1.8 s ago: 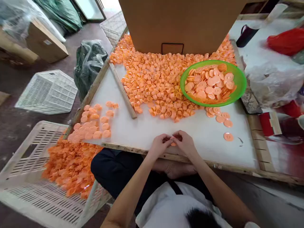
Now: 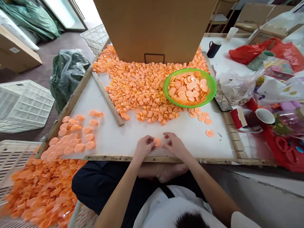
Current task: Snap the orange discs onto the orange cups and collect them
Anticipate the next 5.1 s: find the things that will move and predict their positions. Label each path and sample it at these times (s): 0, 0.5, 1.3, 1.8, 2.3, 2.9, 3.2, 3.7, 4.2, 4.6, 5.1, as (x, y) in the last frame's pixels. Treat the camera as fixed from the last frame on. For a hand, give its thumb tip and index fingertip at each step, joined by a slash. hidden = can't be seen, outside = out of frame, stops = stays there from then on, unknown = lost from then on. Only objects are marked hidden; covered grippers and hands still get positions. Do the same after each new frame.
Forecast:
orange plastic disc: (157, 142) (97, 134) stops
orange plastic disc: (209, 133) (202, 133) (184, 139) (165, 141) (164, 139) (164, 144) (163, 146) (155, 143) (104, 136) stops
orange plastic disc: (208, 122) (208, 122) (208, 122) (208, 122) (208, 122) (208, 122) (208, 122) (208, 122) (207, 122) (199, 130) (176, 143)
small orange plastic cup: hidden hidden hidden hidden hidden hidden hidden hidden (137, 122) (157, 135) (170, 145)
left hand: (156, 141)/(154, 142) (144, 126)/(142, 123) (164, 146)/(167, 138) (164, 142)/(164, 142) (166, 139)/(163, 143) (166, 141)/(162, 142) (165, 141)/(162, 143) (152, 141)/(151, 143) (140, 123)/(138, 119) (157, 137)/(156, 133) (171, 148)/(168, 138)
right hand: (164, 143)/(164, 135) (200, 134)/(200, 130) (184, 138)/(183, 135) (164, 142)/(166, 142) (162, 142)/(167, 141) (162, 140)/(166, 141) (162, 141)/(166, 142) (170, 140)/(171, 136) (205, 123)/(208, 120) (200, 130)/(200, 128) (178, 141)/(178, 140)

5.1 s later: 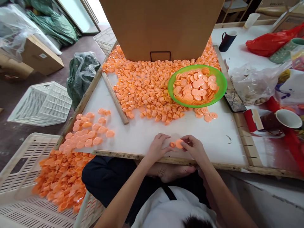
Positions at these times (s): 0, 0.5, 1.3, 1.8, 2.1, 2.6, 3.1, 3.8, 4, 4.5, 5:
orange plastic disc: (180, 144) (173, 143) (173, 147) (174, 144) (172, 144) (116, 128) stops
orange plastic disc: (208, 118) (208, 118) (208, 118) (208, 118) (208, 118) (207, 120) (200, 128) (171, 137) stops
small orange plastic cup: hidden hidden hidden hidden hidden hidden (169, 127) (162, 136) (164, 137) (168, 140) hidden
left hand: (173, 148)/(172, 138) (173, 146)/(171, 145) (175, 143)/(170, 144) (172, 142)/(170, 144) (171, 141)/(171, 144) (146, 126)/(148, 123) (169, 128)/(170, 125) (163, 134)/(164, 136) (166, 135)/(166, 135) (169, 135)/(166, 136) (170, 138)/(167, 138)
right hand: (181, 142)/(181, 141) (171, 143)/(174, 143) (172, 145)/(175, 144) (172, 148)/(175, 143) (170, 148)/(173, 143) (206, 123)/(207, 117) (197, 130)/(199, 125) (171, 140)/(171, 134) (168, 139)/(166, 135) (168, 136)/(169, 134) (168, 141)/(168, 137)

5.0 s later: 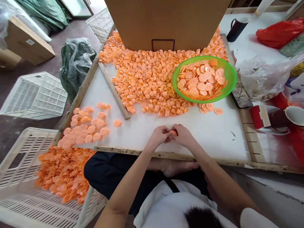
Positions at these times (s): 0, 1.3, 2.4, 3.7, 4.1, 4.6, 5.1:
orange plastic disc: (173, 133) (105, 135) stops
orange plastic disc: (219, 111) (216, 115) (169, 136) (167, 136) (167, 135) (111, 135) (111, 135)
small orange plastic cup: hidden (151, 113) (170, 140) hidden hidden hidden hidden
left hand: (173, 134)/(170, 134) (158, 119)/(155, 114) (169, 135)/(169, 135) (170, 136)/(166, 137) (169, 133)/(167, 133) (130, 129)/(130, 125) (162, 119)/(160, 119)
right hand: (171, 137)/(172, 133) (213, 117)/(213, 114) (170, 135)/(173, 136) (167, 139)/(169, 137) (167, 131)/(170, 135) (210, 112)/(215, 106) (204, 123)/(208, 117)

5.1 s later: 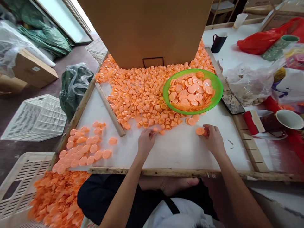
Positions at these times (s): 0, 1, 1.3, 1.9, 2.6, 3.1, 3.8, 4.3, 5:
orange plastic disc: (200, 131) (190, 145) (178, 150) (185, 150) (176, 153) (176, 153) (177, 156) (118, 142) (110, 142)
small orange plastic cup: (155, 130) (178, 153) (175, 148) (177, 156) (177, 160) hidden hidden hidden hidden
orange plastic disc: hidden (196, 132) (196, 132) (196, 132) (196, 132) (196, 132) (196, 132) (197, 132) (190, 142)
small orange plastic cup: hidden (163, 133) (163, 133) (163, 133) (163, 133) (163, 133) (163, 133) (163, 133) (173, 153)
left hand: (157, 133)/(156, 133) (179, 150)/(179, 147) (175, 147)/(175, 139) (178, 159)/(179, 146) (178, 154)/(175, 155) (174, 153)/(174, 154) (176, 152)/(175, 153) (135, 145)/(134, 140) (176, 153)/(176, 151)
right hand: (200, 134)/(203, 127) (191, 144)/(192, 141) (180, 149)/(178, 148) (186, 149)/(188, 149) (176, 154)/(180, 155) (176, 157)/(179, 153) (174, 149)/(178, 151) (195, 134)/(197, 129) (192, 140)/(192, 137)

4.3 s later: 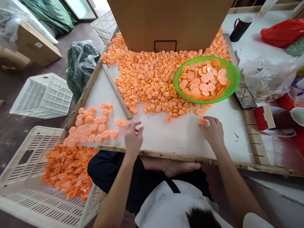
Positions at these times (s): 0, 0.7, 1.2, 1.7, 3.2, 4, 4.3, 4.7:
orange plastic disc: (124, 124) (117, 123) (117, 123) (117, 123) hidden hidden hidden hidden
orange plastic disc: (203, 122) (196, 129) (177, 138) (177, 139) (116, 120) stops
small orange plastic cup: (169, 120) (177, 139) (177, 143) (178, 144) hidden hidden hidden hidden
orange plastic disc: hidden (199, 112) (199, 112) (199, 112) (198, 112) (197, 126) (199, 128) (168, 139)
left hand: (141, 128)/(141, 123) (180, 139)/(180, 137) (179, 138)/(177, 140) (179, 140)/(177, 141) (167, 122)/(169, 115) (169, 139)/(171, 133) (169, 143)/(168, 137) (163, 138)/(167, 136)
right hand: (200, 124)/(203, 119) (197, 128)/(197, 126) (177, 137)/(178, 139) (177, 139)/(177, 140) (198, 115)/(197, 110) (197, 129)/(198, 123) (202, 128)/(200, 126) (170, 137)/(171, 139)

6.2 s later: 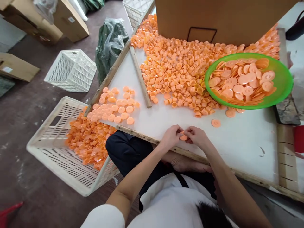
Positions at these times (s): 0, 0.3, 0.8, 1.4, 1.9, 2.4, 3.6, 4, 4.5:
orange plastic disc: (184, 137) (154, 125) (135, 110) (135, 110) (135, 110) (135, 110) hidden hidden hidden
orange plastic disc: (216, 123) (216, 123) (212, 124) (204, 134) (190, 143) (187, 133) (146, 123) hidden hidden
small orange plastic cup: hidden (198, 114) (197, 112) (187, 134) (187, 135) (188, 136) hidden hidden hidden
orange plastic disc: (230, 113) (230, 113) (230, 113) (230, 113) (230, 113) (230, 113) (230, 113) (224, 122) (213, 127)
small orange plastic cup: hidden hidden hidden hidden hidden hidden hidden (167, 99) (188, 131)
left hand: (183, 134)/(184, 133) (153, 122)/(154, 119) (205, 115)/(198, 113) (188, 138)/(189, 129) (189, 143)/(189, 143) (190, 132)/(186, 133) (147, 119)/(142, 114) (169, 104)/(169, 98) (187, 134)/(191, 129)
right hand: (183, 132)/(185, 134) (202, 133)/(203, 134) (212, 127)/(213, 123) (206, 134)/(206, 130) (191, 144)/(190, 144) (188, 133)/(190, 134) (225, 124)/(227, 121) (221, 123)/(221, 120) (210, 129)/(214, 124)

